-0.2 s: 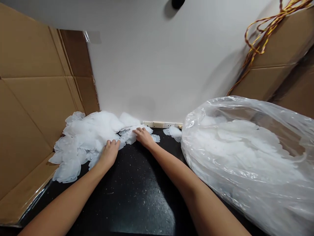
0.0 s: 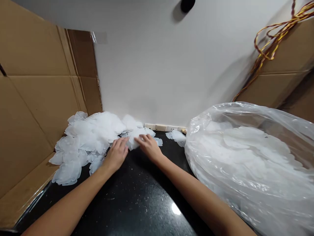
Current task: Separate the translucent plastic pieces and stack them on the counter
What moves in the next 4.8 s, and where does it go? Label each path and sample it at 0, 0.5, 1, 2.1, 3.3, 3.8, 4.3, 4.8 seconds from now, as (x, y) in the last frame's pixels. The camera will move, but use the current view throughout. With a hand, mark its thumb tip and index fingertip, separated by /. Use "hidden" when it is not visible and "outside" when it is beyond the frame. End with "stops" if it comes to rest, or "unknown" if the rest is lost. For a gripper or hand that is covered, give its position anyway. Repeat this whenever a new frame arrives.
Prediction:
translucent plastic piece: hidden hidden hidden (144, 160) (145, 160) (145, 161) (147, 161) (148, 174)
translucent plastic piece: hidden hidden (156, 157) (161, 164) (161, 163) (162, 157) (164, 162) (163, 163)
left hand: (127, 149)/(130, 140) (143, 152)/(142, 147) (149, 142)/(150, 140) (141, 142)/(144, 152) (142, 142)/(148, 152) (146, 154)/(147, 150) (142, 161)/(146, 160) (150, 157)/(148, 158)
right hand: (143, 145)/(135, 140) (161, 156)/(158, 152) (163, 151)/(165, 150) (168, 145)/(163, 154) (165, 153)/(162, 154) (165, 155)/(166, 149) (166, 161)/(163, 158) (166, 154)/(163, 151)

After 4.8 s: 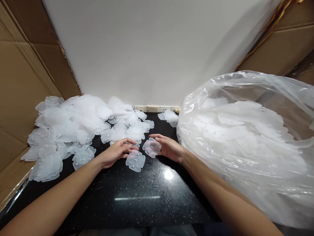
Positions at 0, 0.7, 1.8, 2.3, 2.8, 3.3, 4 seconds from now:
translucent plastic piece: (135, 161) (136, 188) (136, 188) (136, 188) (136, 188) (136, 188) hidden
translucent plastic piece: (152, 147) (146, 166) (141, 181) (141, 181) (141, 181) (141, 181) hidden
translucent plastic piece: hidden hidden (144, 148) (145, 147) (146, 147) (146, 146) (145, 183)
translucent plastic piece: hidden hidden hidden (119, 138) (117, 138) (119, 136) (133, 146)
left hand: (136, 146)/(135, 146) (134, 142)/(134, 141) (127, 140)/(132, 136) (124, 144)/(124, 133) (119, 136)/(117, 138) (116, 128)/(115, 132) (124, 131)/(133, 136)
right hand: (154, 139)/(151, 137) (142, 164)/(142, 156) (147, 143)/(145, 142) (150, 146)/(152, 144) (150, 138)/(147, 141) (152, 149)/(146, 140) (144, 160)/(142, 162)

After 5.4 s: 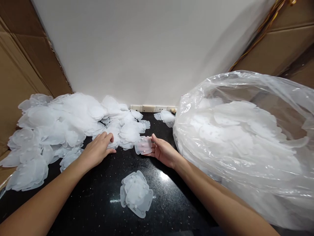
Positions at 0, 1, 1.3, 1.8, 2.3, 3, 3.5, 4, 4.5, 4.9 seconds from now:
translucent plastic piece: (144, 146) (132, 180) (132, 180) (132, 180) (132, 180) (132, 180) hidden hidden hidden hidden
translucent plastic piece: (113, 141) (116, 136) (131, 149) (138, 153) (143, 145) (142, 148) (138, 163) (138, 177) stops
translucent plastic piece: hidden hidden hidden hidden (114, 139) (123, 143) (125, 146) (136, 151) (143, 149) (140, 154)
left hand: (114, 149)/(111, 145) (116, 132)/(112, 136) (128, 141)/(124, 145) (121, 138)/(120, 139) (118, 142)/(117, 133) (123, 138)/(121, 138) (119, 134)/(126, 139) (125, 138)/(136, 143) (113, 150)/(113, 144) (115, 137)/(111, 141)
right hand: (150, 133)/(144, 140) (140, 151)/(137, 149) (142, 143)/(140, 142) (143, 147)/(141, 149) (145, 147)/(148, 133) (147, 141)/(146, 137) (142, 152)/(139, 151) (143, 146)/(146, 147) (148, 141)/(151, 143) (147, 144)/(148, 151)

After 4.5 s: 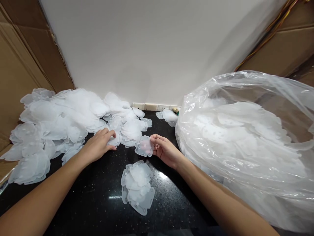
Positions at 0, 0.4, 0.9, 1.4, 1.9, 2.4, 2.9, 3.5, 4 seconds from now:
translucent plastic piece: (145, 146) (142, 151) (137, 175) (137, 175) (137, 175) (137, 175) hidden hidden hidden
translucent plastic piece: (114, 138) (114, 140) (132, 150) (134, 150) (141, 147) (145, 143) (137, 178) stops
translucent plastic piece: hidden hidden hidden hidden hidden hidden (130, 140) (135, 146) (151, 135)
left hand: (115, 147)/(114, 141) (117, 134)/(113, 138) (129, 140)/(129, 141) (121, 130)/(134, 138) (128, 141)/(126, 140) (116, 139)/(111, 142) (125, 134)/(126, 135) (127, 137)/(131, 136) (126, 136)/(131, 137)
right hand: (150, 139)/(153, 141) (150, 142)/(150, 148) (143, 153)/(139, 136) (142, 156)/(138, 136) (145, 143)/(142, 144) (153, 130)/(145, 136) (133, 173)/(132, 166) (141, 154)/(134, 144) (155, 134)/(156, 125)

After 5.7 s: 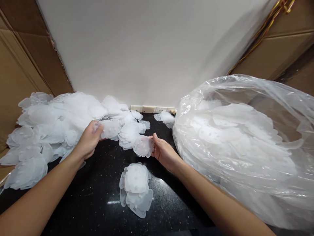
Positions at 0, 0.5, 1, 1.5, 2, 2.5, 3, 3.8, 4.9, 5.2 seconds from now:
translucent plastic piece: (143, 146) (134, 184) (135, 181) (135, 181) (135, 181) hidden hidden hidden hidden hidden
translucent plastic piece: hidden (130, 145) (137, 146) (148, 143) (148, 144) (136, 176) stops
translucent plastic piece: hidden (126, 147) (126, 149) (120, 141) (125, 145) (125, 146) (133, 150) (150, 140) (147, 144) (144, 145)
right hand: (152, 132)/(144, 142) (132, 172)/(129, 169) (143, 146)/(137, 145) (156, 131)/(144, 135) (156, 132)/(145, 136) (151, 150)/(132, 161) (141, 151)/(137, 150) (158, 131)/(149, 132) (156, 131)/(147, 135) (154, 130)/(143, 137)

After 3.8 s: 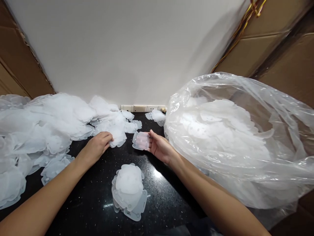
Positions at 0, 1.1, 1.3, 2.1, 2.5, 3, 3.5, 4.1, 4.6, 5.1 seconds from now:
translucent plastic piece: (142, 141) (139, 145) (136, 147) (127, 181) (127, 181) (127, 181) (127, 181) hidden hidden hidden
translucent plastic piece: (116, 138) (116, 143) (116, 145) (123, 150) (137, 145) (137, 147) (136, 148) (126, 178) stops
translucent plastic piece: hidden hidden hidden hidden (109, 142) (108, 143) (108, 142) (119, 146) (140, 144) (139, 145)
right hand: (149, 131)/(141, 133) (148, 132)/(138, 137) (145, 131)/(134, 139) (132, 152)/(125, 151) (143, 135)/(137, 137) (145, 135)/(137, 138) (144, 134)/(135, 139) (135, 151)/(130, 140) (142, 136)/(139, 137) (148, 131)/(138, 136)

